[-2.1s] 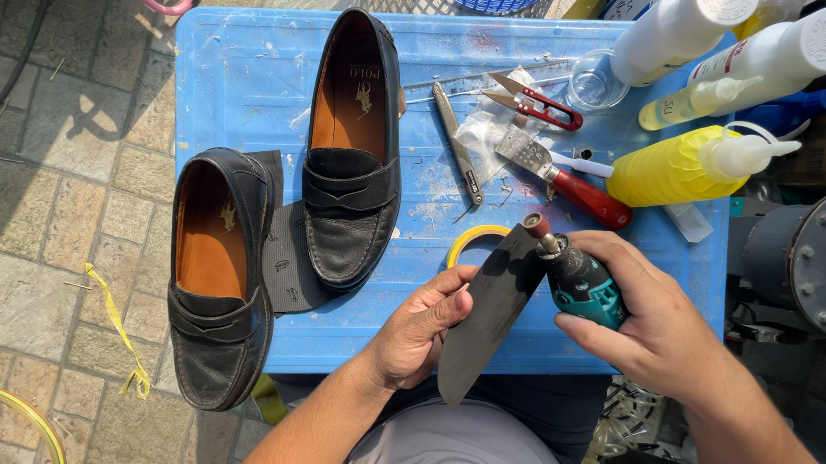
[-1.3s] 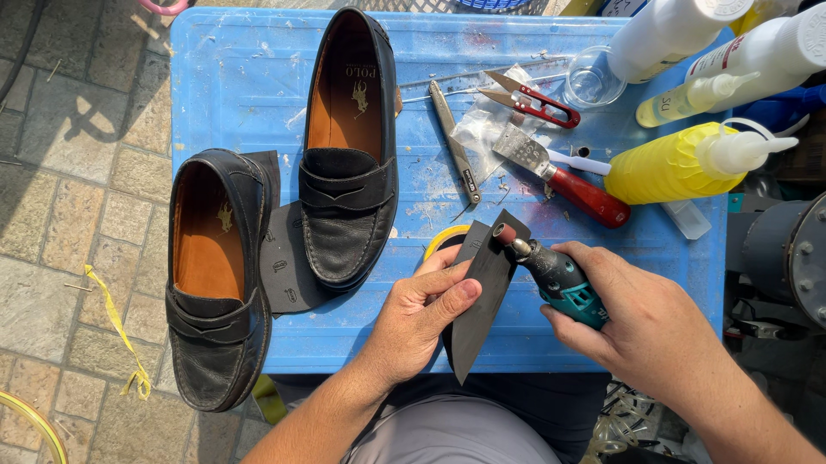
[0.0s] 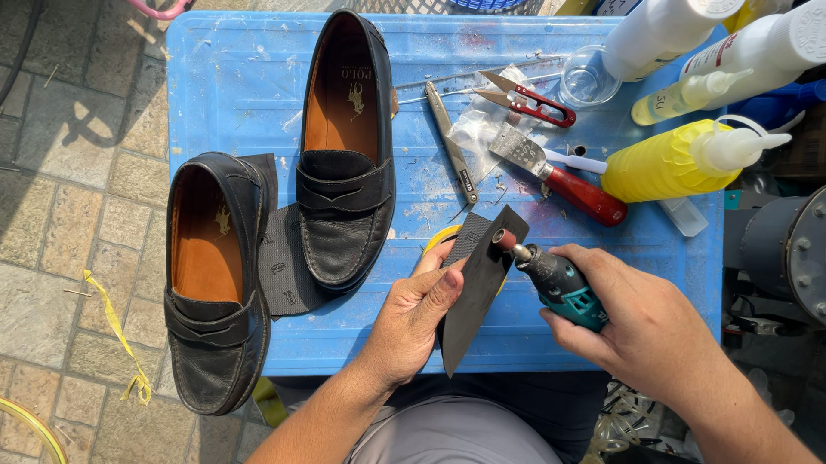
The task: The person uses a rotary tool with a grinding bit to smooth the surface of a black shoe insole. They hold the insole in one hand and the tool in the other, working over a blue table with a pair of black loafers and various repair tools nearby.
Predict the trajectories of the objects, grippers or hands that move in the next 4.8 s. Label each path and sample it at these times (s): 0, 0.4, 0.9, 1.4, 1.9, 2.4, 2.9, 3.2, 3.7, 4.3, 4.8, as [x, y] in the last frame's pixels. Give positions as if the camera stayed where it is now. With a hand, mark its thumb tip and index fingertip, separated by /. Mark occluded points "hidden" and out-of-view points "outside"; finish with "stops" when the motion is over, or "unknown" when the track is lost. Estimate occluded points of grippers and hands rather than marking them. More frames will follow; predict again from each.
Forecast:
black rubber insole piece: [478, 284] [480, 281] [475, 280] [476, 280] [477, 280] [476, 279] [471, 273] [470, 273] [469, 269] [496, 290] [493, 282]
teal and black rotary tool: [565, 287] [557, 302] [550, 315] [575, 285] [567, 299] [562, 302] [555, 311] [553, 318] [549, 326] [576, 289] [597, 285]
left hand: [449, 275]/[490, 267] [453, 275]/[492, 267] [452, 270]/[493, 271] [454, 270]/[491, 255] [451, 272]/[491, 261] [452, 273]/[492, 266] [450, 266]/[492, 278] [445, 269]/[485, 281] [457, 268]/[491, 293] [495, 328]/[490, 312] [488, 325]/[482, 251]
right hand: [547, 323]/[559, 253] [544, 335]/[555, 266] [540, 346]/[543, 274] [558, 315]/[574, 247] [552, 330]/[564, 260] [553, 332]/[561, 264] [545, 342]/[551, 275] [541, 350]/[542, 276] [541, 359]/[539, 278] [557, 323]/[550, 247] [574, 313]/[573, 236]

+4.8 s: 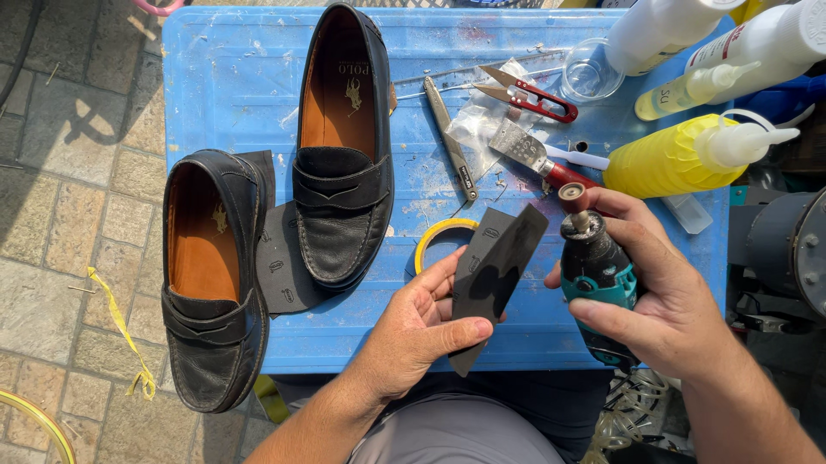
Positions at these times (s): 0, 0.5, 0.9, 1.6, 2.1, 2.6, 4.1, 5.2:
black rubber insole piece: [493, 280] [475, 247] [473, 243] [474, 250] [476, 256] [479, 256] [470, 262] [473, 269]
teal and black rotary tool: [599, 284] [560, 275] [538, 292] [574, 268] [569, 264] [580, 262] [545, 286] [565, 275]
left hand: [488, 323]/[483, 249] [470, 282]/[460, 221] [474, 280]/[453, 212] [468, 285]/[451, 218] [464, 288]/[480, 250] [467, 287]/[480, 246] [471, 303]/[487, 263] [468, 315]/[475, 244]
right hand: [575, 311]/[575, 233] [541, 310]/[558, 239] [523, 324]/[536, 252] [552, 299]/[574, 231] [545, 294]/[567, 229] [556, 290]/[582, 224] [526, 316]/[542, 246] [543, 307]/[560, 236]

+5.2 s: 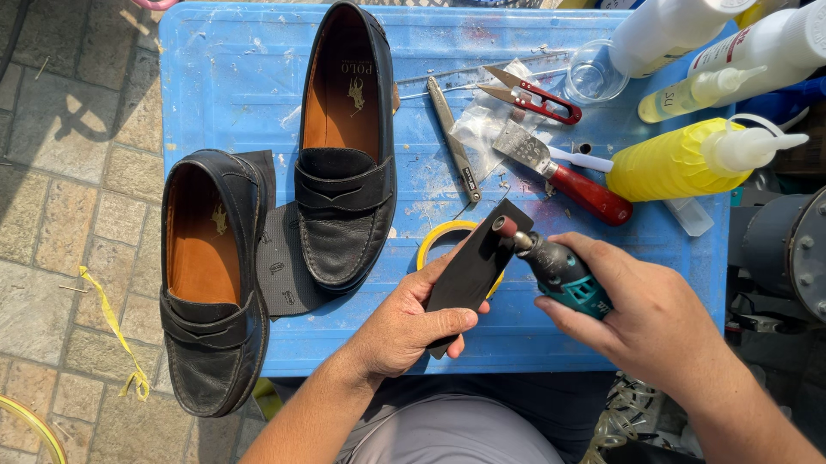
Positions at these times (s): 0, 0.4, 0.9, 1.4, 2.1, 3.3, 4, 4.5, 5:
teal and black rotary tool: [567, 277] [540, 305] [548, 293] [539, 302] [541, 289] [566, 269] [567, 275] [560, 279] [552, 294]
left hand: [470, 316]/[476, 246] [473, 314]/[487, 263] [470, 316]/[484, 248] [471, 314]/[482, 252] [473, 314]/[483, 241] [470, 316]/[484, 250] [466, 316]/[476, 246] [476, 324]/[488, 274] [480, 323]/[493, 262]
right hand: [545, 309]/[562, 238] [524, 338]/[529, 268] [530, 327]/[540, 254] [520, 334]/[526, 263] [523, 321]/[532, 249] [537, 300]/[557, 226] [541, 307]/[558, 234] [535, 312]/[551, 241] [535, 325]/[548, 252]

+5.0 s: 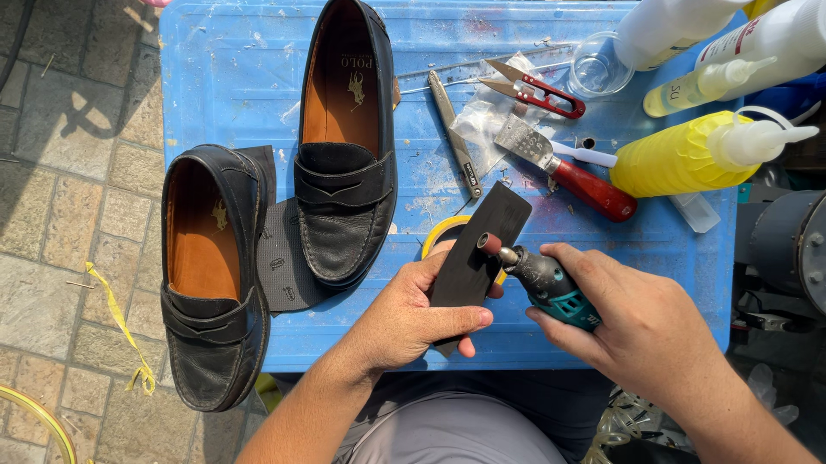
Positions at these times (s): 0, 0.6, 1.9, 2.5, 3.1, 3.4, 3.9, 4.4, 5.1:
black rubber insole piece: [474, 259] [461, 254] [492, 228] [493, 227] [488, 239] [492, 237] [484, 241] [481, 235] [478, 234]
teal and black rotary tool: [555, 291] [559, 290] [557, 275] [529, 305] [554, 277] [530, 304] [556, 281] [522, 307] [537, 284]
left hand: [482, 320]/[495, 258] [487, 347]/[495, 257] [478, 281]/[496, 271] [456, 300]/[479, 268] [457, 314]/[485, 238] [446, 321]/[472, 258] [449, 319]/[469, 240] [442, 317]/[469, 248] [444, 316]/[463, 230]
right hand: [537, 322]/[551, 249] [538, 322]/[553, 249] [530, 305]/[552, 234] [511, 332]/[528, 260] [522, 310]/[547, 245] [506, 336]/[522, 265] [524, 311]/[547, 247] [506, 339]/[519, 269] [514, 312]/[532, 246]

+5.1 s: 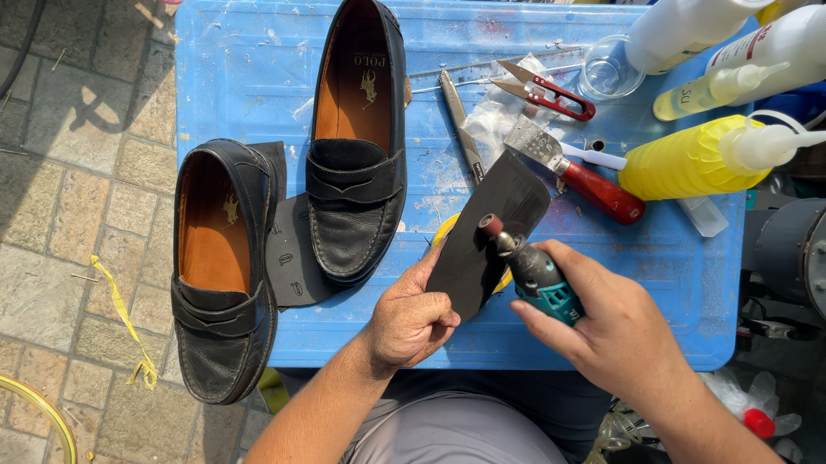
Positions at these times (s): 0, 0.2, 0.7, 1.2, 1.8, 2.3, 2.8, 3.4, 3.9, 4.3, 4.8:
black rubber insole piece: [484, 235] [484, 235] [479, 236] [484, 251] [473, 262] [473, 263] [472, 260] [473, 264] [475, 256] [478, 252] [477, 258]
teal and black rotary tool: [543, 285] [533, 297] [559, 267] [577, 260] [566, 272] [536, 294] [532, 295] [554, 276] [533, 292] [517, 307] [539, 290]
left hand: [449, 315]/[469, 230] [443, 312]/[468, 229] [454, 319]/[470, 215] [447, 334]/[480, 207] [457, 286]/[471, 211] [454, 295]/[474, 207] [448, 296]/[470, 204] [448, 307]/[475, 209] [452, 300]/[476, 195] [447, 312]/[482, 201] [448, 321]/[477, 213]
right hand: [519, 312]/[539, 247] [509, 325]/[526, 255] [528, 296]/[551, 235] [547, 284]/[571, 230] [539, 299]/[557, 239] [515, 321]/[531, 255] [511, 327]/[528, 260] [523, 304]/[542, 242] [515, 321]/[531, 254] [499, 336]/[510, 262] [513, 324]/[528, 253]

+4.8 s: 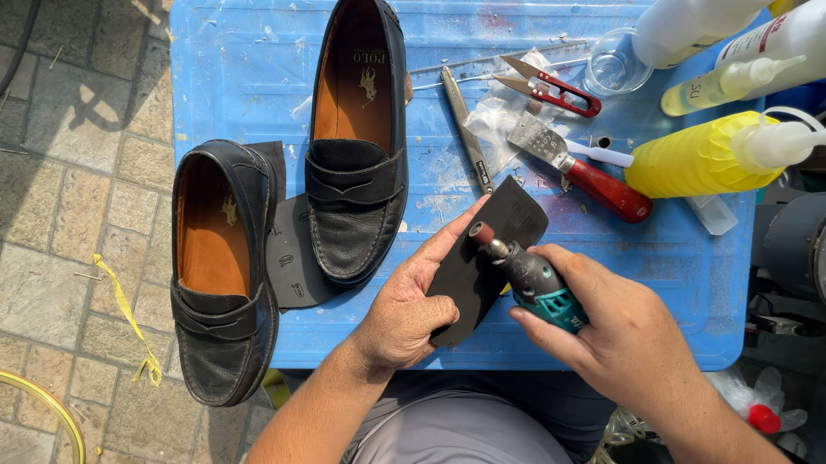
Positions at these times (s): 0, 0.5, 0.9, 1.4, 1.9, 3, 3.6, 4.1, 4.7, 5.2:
black rubber insole piece: [480, 258] [475, 255] [478, 248] [478, 249] [485, 245] [464, 251] [475, 256] [474, 270] [483, 257] [472, 242]
teal and black rotary tool: [543, 290] [582, 271] [521, 317] [543, 301] [532, 317] [618, 287] [635, 296] [590, 279] [595, 271] [611, 267]
left hand: [451, 321]/[480, 212] [438, 305]/[472, 211] [441, 303]/[468, 210] [441, 307]/[469, 205] [454, 305]/[485, 197] [442, 270]/[428, 201] [445, 248]/[439, 237] [443, 263]/[481, 252] [446, 349]/[454, 217] [440, 278]/[447, 228]
right hand: [517, 325]/[532, 252] [553, 298]/[577, 233] [501, 345]/[509, 277] [519, 330]/[535, 262] [515, 344]/[525, 275] [626, 310]/[598, 243] [664, 335]/[592, 263] [614, 314]/[551, 246] [607, 293]/[562, 232] [585, 293]/[599, 218]

